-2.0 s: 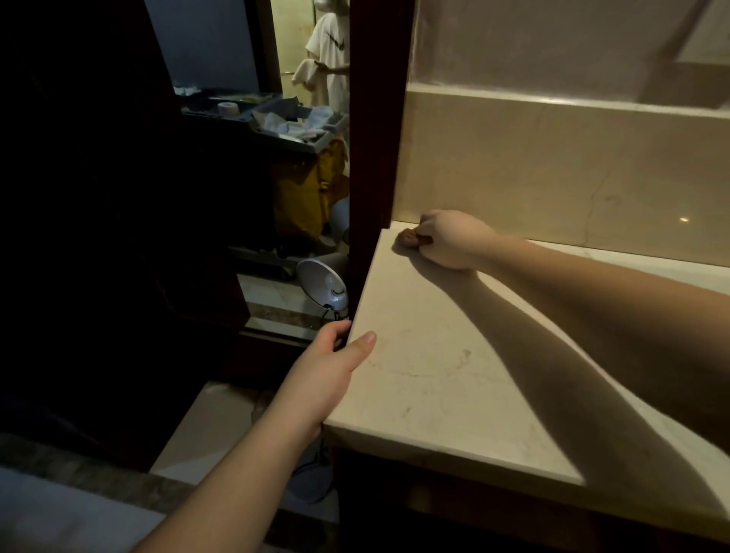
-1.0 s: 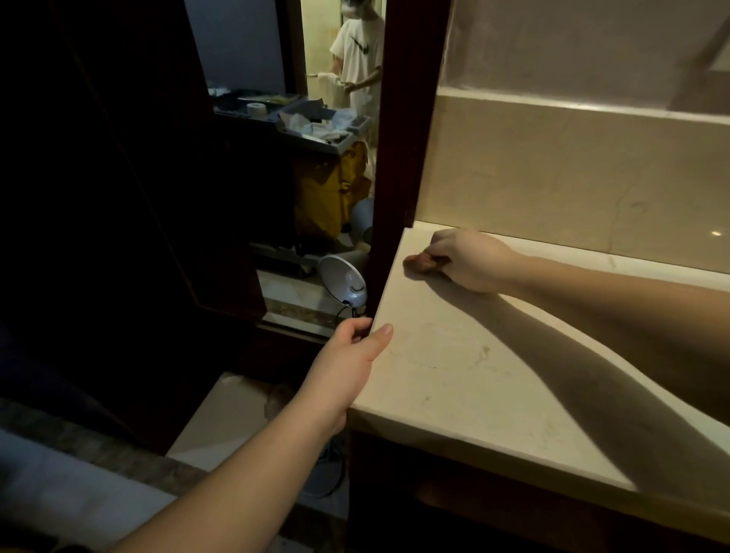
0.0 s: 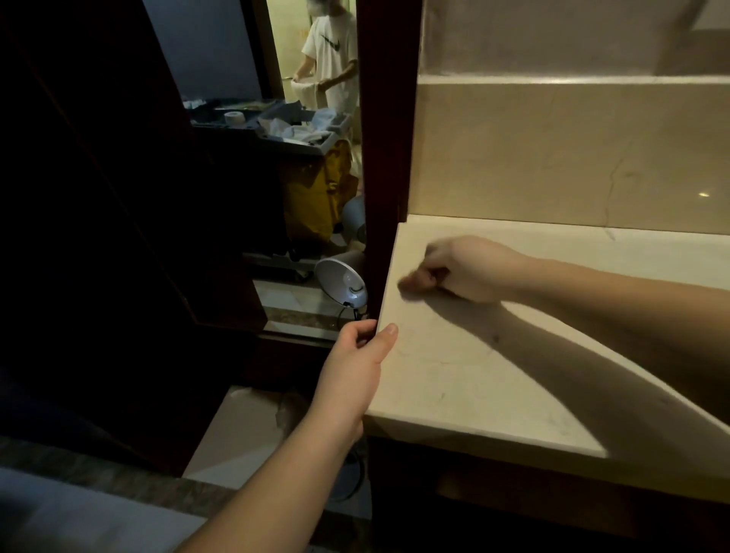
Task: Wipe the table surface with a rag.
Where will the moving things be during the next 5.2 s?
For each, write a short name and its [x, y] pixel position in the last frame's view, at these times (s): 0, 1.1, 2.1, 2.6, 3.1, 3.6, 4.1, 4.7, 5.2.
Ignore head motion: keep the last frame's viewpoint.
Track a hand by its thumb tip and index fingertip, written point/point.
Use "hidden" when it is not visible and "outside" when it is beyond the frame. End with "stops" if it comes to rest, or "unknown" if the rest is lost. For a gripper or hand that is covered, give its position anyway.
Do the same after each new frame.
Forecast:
brown rag: [419, 282] [387, 299] [416, 389] [402, 400] [365, 398] [405, 417] [447, 351] [451, 352] [455, 327]
left hand: [393, 323]/[385, 321] [388, 344]/[376, 317] [403, 443]/[378, 335] [403, 440]/[381, 350] [397, 433]/[392, 377] [365, 353]/[381, 353] [406, 305]/[397, 317] [411, 306]/[380, 306] [407, 308]/[379, 305]
right hand: [434, 275]/[421, 279] [400, 295]/[395, 295] [430, 377]/[405, 372] [419, 393]/[396, 385] [353, 419]/[375, 397] [415, 410]/[405, 396] [447, 349]/[453, 344] [451, 351]/[453, 347] [456, 321]/[458, 322]

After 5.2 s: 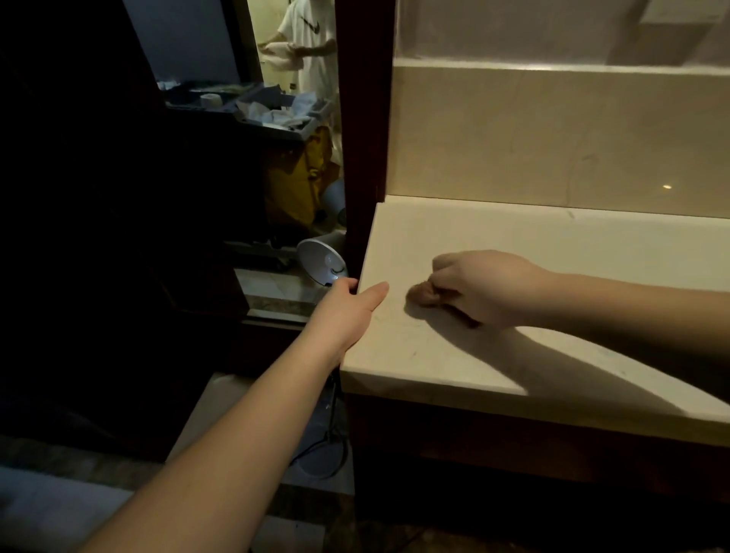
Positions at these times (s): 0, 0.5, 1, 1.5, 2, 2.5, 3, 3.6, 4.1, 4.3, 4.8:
brown rag: [428, 295] [432, 274] [431, 241] [411, 194] [442, 197] [448, 203] [434, 201] [431, 218] [435, 253] [434, 226] [433, 227]
left hand: [384, 279]/[358, 279] [382, 281]/[359, 280] [399, 233]/[372, 257] [389, 240]/[359, 252] [388, 243]/[363, 251] [390, 241]/[364, 254] [388, 241]/[358, 248] [389, 240]/[364, 253] [389, 239]/[369, 256] [392, 240]/[370, 258] [379, 265]/[364, 280]
right hand: [428, 289]/[430, 291] [436, 268]/[439, 272] [440, 235]/[442, 241] [414, 200]/[414, 201] [446, 203]/[448, 203] [458, 203]/[456, 208] [444, 204]/[445, 210] [439, 216]/[445, 222] [443, 249]/[453, 250] [442, 227]/[450, 230] [438, 228]/[443, 231]

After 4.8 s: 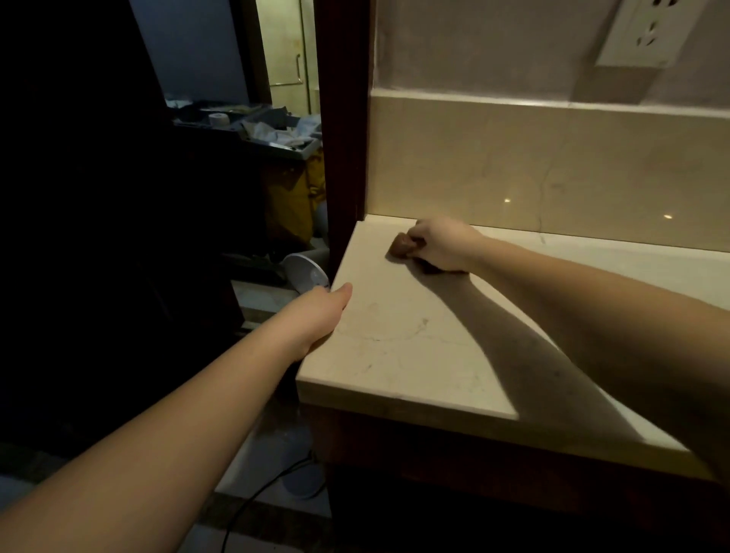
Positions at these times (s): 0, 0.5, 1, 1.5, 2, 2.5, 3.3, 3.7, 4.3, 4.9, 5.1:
brown rag: [405, 246] [400, 295] [399, 333] [410, 374] [424, 387] [442, 397] [416, 317] [421, 315] [437, 285] [439, 242] [440, 263]
left hand: [348, 280]/[337, 295] [348, 288]/[329, 298] [347, 289]/[330, 300] [346, 288]/[332, 301] [348, 289]/[331, 301] [349, 289]/[333, 302] [349, 288]/[333, 302] [349, 289]/[334, 300] [349, 288]/[331, 303] [395, 267]/[373, 248] [404, 274]/[375, 281]
right hand: [409, 247]/[415, 250] [408, 292]/[412, 296] [406, 333]/[401, 332] [421, 372]/[413, 373] [439, 384]/[429, 388] [462, 401]/[445, 399] [420, 317]/[420, 315] [426, 313]/[429, 316] [444, 283]/[448, 287] [448, 243]/[451, 250] [450, 260]/[453, 267]

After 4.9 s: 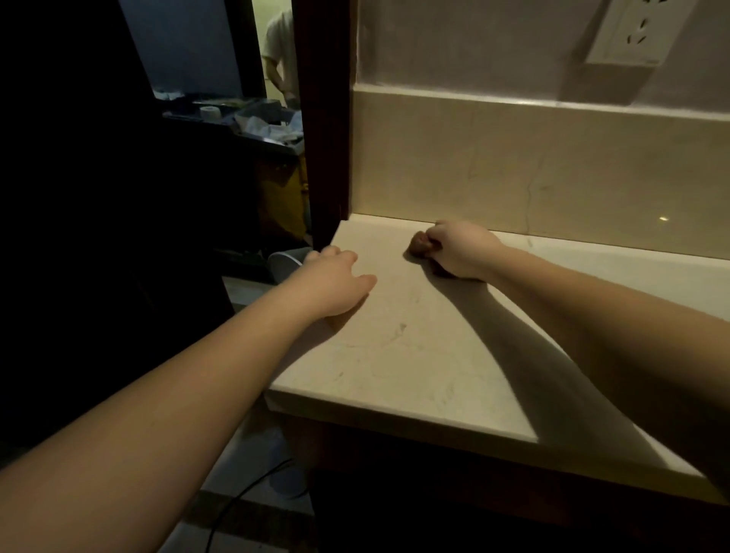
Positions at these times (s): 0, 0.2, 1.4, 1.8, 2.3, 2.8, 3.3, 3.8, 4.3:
brown rag: [422, 244] [422, 266] [413, 220] [441, 223] [447, 229] [441, 233] [452, 244] [457, 247] [465, 234]
left hand: [374, 269]/[353, 249] [384, 277]/[355, 283] [355, 266]/[350, 280] [357, 264]/[351, 279] [360, 262]/[351, 280] [360, 263]/[350, 278] [350, 270]/[345, 277] [357, 271]/[358, 282] [396, 281]/[357, 293]
right hand: [432, 245]/[435, 252] [433, 263]/[435, 270] [418, 226]/[418, 227] [446, 229]/[448, 231] [455, 229]/[454, 234] [449, 231]/[451, 237] [459, 243]/[466, 248] [465, 244]/[470, 251] [470, 234]/[477, 241]

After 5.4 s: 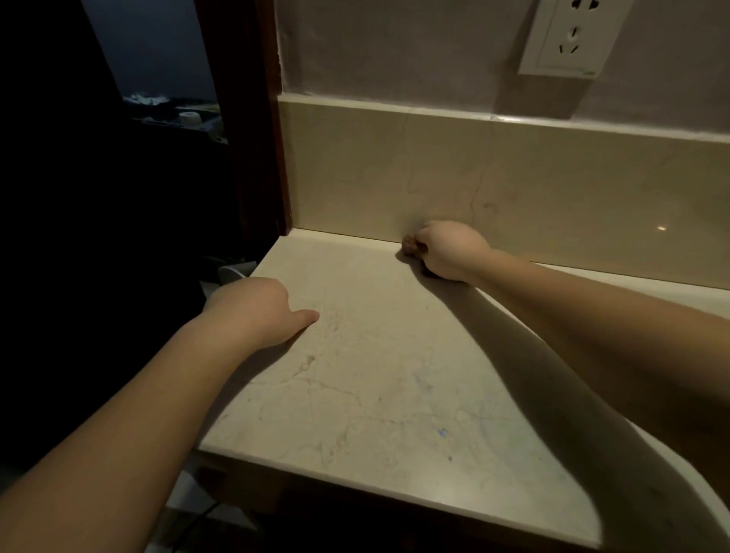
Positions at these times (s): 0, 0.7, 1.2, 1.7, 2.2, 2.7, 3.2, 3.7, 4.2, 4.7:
brown rag: [413, 247] [421, 320] [421, 347] [441, 382] [433, 417] [451, 469] [480, 404] [452, 371] [445, 334] [439, 338]
left hand: [317, 304]/[278, 312] [318, 306]/[271, 320] [318, 303]/[276, 314] [332, 364]/[306, 343] [329, 381]/[306, 344] stops
right hand: [415, 251]/[420, 257] [432, 314]/[436, 320] [429, 339]/[432, 344] [450, 380]/[444, 382] [440, 419]/[431, 412] [462, 483]/[449, 468] [456, 388]/[450, 380] [463, 365]/[461, 361] [447, 346]/[457, 341] [440, 345]/[452, 341]

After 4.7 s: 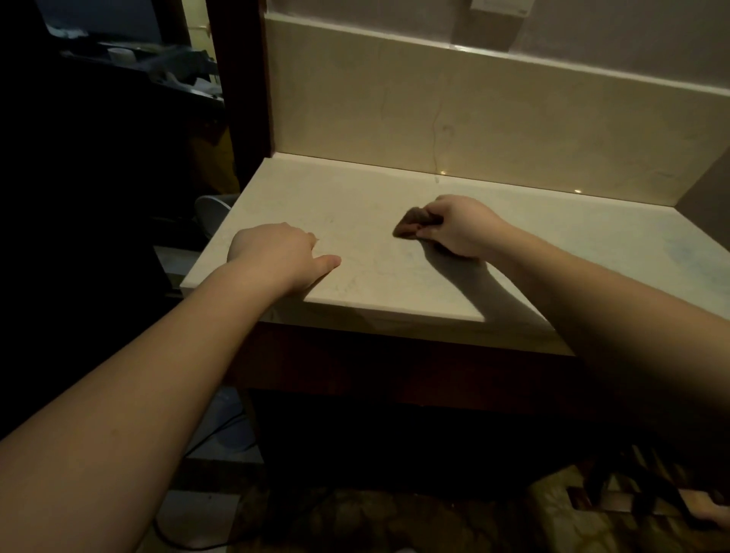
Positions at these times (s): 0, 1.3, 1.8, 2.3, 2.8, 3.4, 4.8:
brown rag: [414, 222] [400, 235] [389, 281] [447, 277] [434, 282] [443, 206] [428, 196]
left hand: [337, 252]/[307, 235] [337, 253]/[307, 235] [338, 253]/[308, 235] [338, 254]/[309, 236] [343, 237]/[309, 247] [419, 240]/[386, 224] [421, 241]/[391, 208]
right hand: [416, 226]/[424, 225] [402, 240]/[411, 240] [392, 287]/[398, 283] [451, 281]/[459, 279] [441, 284]/[443, 278] [450, 206]/[454, 207] [436, 197]/[427, 194]

